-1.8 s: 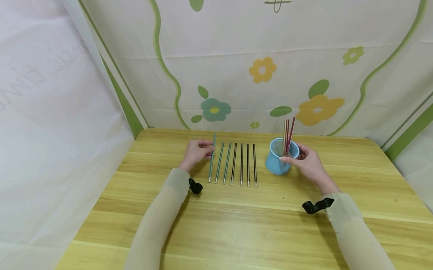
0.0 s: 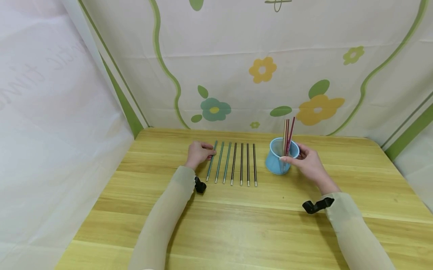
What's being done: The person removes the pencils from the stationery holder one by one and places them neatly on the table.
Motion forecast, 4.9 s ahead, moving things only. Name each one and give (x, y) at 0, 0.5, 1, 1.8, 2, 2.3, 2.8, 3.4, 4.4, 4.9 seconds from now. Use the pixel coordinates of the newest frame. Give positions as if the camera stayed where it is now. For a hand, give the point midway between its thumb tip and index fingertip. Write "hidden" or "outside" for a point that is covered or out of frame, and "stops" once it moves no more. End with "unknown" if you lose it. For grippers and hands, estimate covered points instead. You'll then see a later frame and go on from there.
left hand: (215, 151) (214, 150) (216, 141) (251, 134) (261, 135) (271, 136) (281, 132) (287, 137) (287, 137) (283, 130)

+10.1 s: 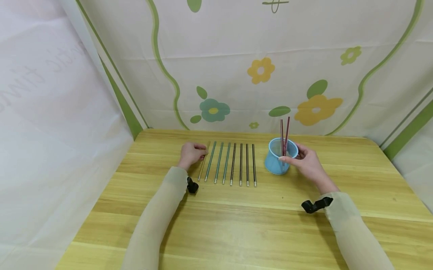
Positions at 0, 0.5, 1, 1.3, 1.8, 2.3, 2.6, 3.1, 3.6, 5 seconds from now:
red striped pencil: (286, 141) (286, 141) (286, 141) (286, 141) (286, 141) (286, 141) (286, 141) (286, 141) (286, 142) (277, 139)
left hand: (207, 151) (206, 149) (210, 140) (219, 137) (242, 137) (264, 138) (274, 136) (284, 136) (286, 137) (278, 129)

